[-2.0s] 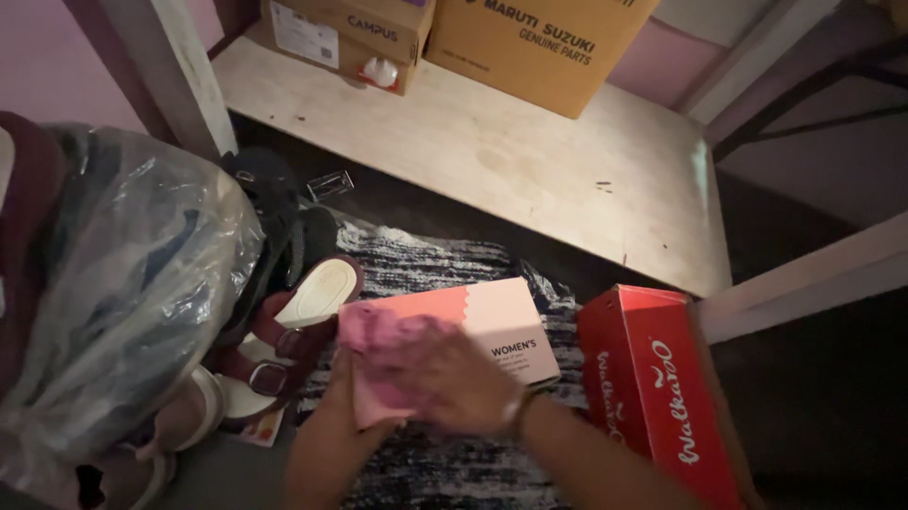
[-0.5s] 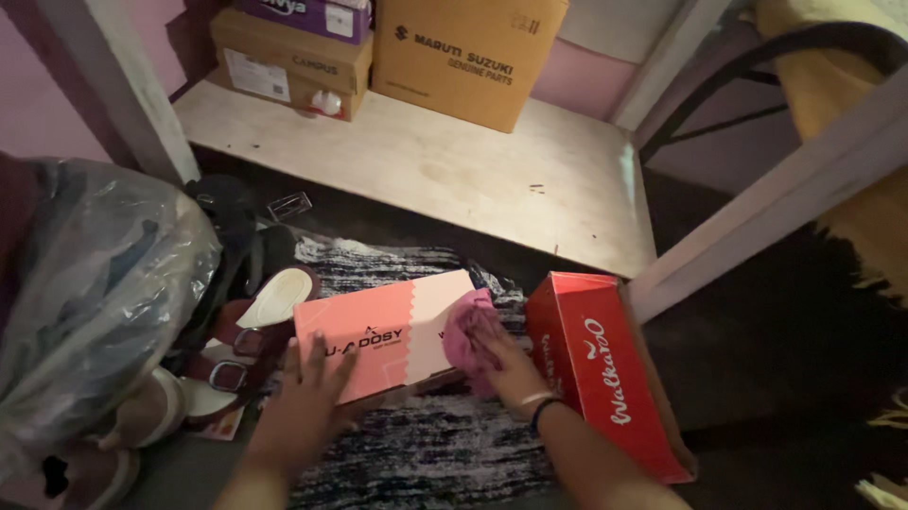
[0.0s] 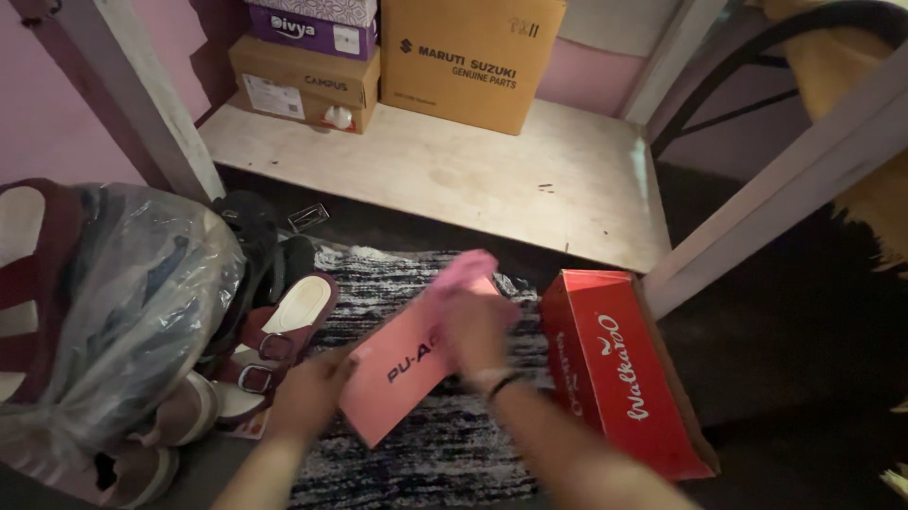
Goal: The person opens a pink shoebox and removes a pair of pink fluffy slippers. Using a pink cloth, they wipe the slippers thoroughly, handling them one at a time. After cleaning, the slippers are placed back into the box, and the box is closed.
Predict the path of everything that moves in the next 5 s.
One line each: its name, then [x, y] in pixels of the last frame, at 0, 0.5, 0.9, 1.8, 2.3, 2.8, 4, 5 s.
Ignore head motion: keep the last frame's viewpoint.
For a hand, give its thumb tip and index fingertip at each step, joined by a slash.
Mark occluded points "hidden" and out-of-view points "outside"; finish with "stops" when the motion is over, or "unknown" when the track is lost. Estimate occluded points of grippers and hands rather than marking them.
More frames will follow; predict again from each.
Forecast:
pink PU-ADOSY shoebox: [416, 354] [413, 347] [413, 338] [420, 357] [421, 338] [429, 346] [452, 348] [451, 355]
pink cloth: [463, 283] [441, 295] [393, 327] [506, 315] [438, 315] [333, 309] [393, 286] [381, 314]
left hand: [350, 361]/[353, 351] [346, 356]/[345, 349] [336, 350]/[341, 341] [356, 376]/[365, 350] [345, 377]/[317, 347] [350, 390]/[317, 379] [388, 366]/[354, 372] [389, 358]/[378, 344]
right hand: [450, 308]/[447, 314] [446, 317]/[440, 300] [385, 388]/[389, 374] [520, 287]/[517, 279] [440, 321]/[440, 291] [313, 359]/[319, 316] [407, 292]/[412, 284] [374, 304]/[396, 327]

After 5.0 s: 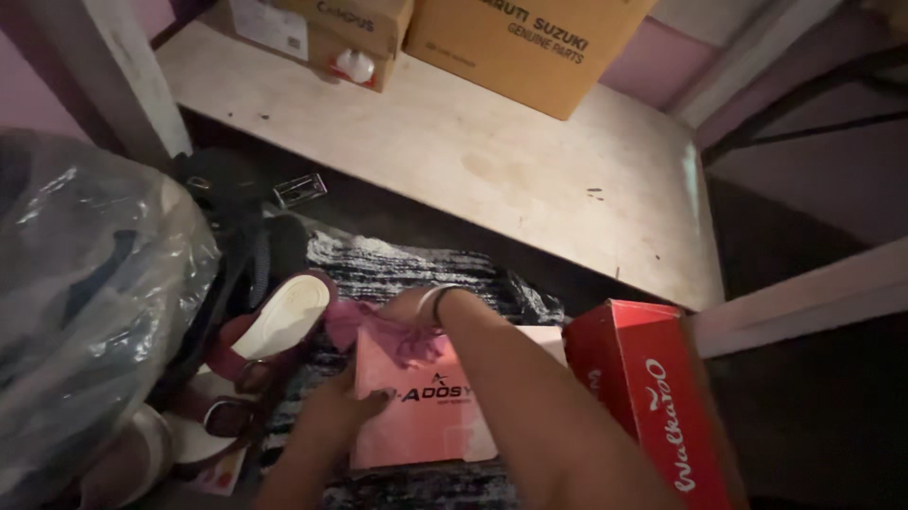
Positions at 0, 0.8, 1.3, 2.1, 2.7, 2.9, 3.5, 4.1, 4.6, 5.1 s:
pink PU-ADOSY shoebox: [461, 395] [475, 444] [471, 469] [452, 438] [444, 409] [446, 409] [454, 388] [456, 389] [443, 391] [455, 387]
pink cloth: [379, 331] [429, 354] [438, 346] [531, 400] [501, 329] [491, 306] [395, 404] [362, 352] [475, 339] [370, 332]
left hand: [387, 394]/[370, 367] [381, 426]/[369, 383] [369, 446]/[350, 396] [339, 397]/[324, 373] [371, 416]/[313, 365] [372, 423]/[312, 366] [337, 398]/[318, 368] [334, 389]/[305, 354] [337, 386]/[310, 353] [335, 392]/[317, 357]
right hand: [371, 318]/[395, 349] [401, 336]/[400, 345] [442, 374]/[441, 364] [533, 402]/[532, 419] [518, 295]/[520, 288] [508, 314]/[524, 291] [444, 449]/[423, 401] [364, 399]/[368, 341] [499, 375]/[494, 356] [358, 380]/[370, 344]

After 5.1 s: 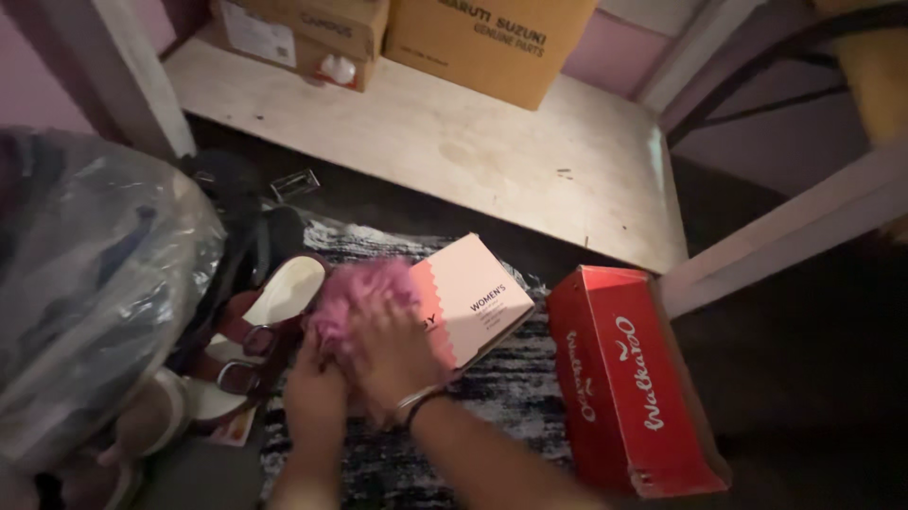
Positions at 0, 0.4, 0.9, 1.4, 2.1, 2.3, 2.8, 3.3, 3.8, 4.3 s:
pink PU-ADOSY shoebox: [431, 326] [386, 385] stops
pink cloth: [360, 300] [291, 300] [218, 123] [173, 153] [268, 242] [261, 249] [260, 216] [236, 122] [201, 163] [175, 223]
left hand: [333, 354]/[315, 327] [259, 247]/[269, 240] outside [88, 27]/outside [80, 88]/[23, 32] [271, 159]/[238, 81] [298, 135]/outside outside outside outside
right hand: [353, 342]/[362, 312] [302, 262]/[280, 270] [389, 63]/[396, 69] [296, 100]/[294, 100] [305, 42]/[295, 70] [237, 17]/[241, 43] outside outside outside outside

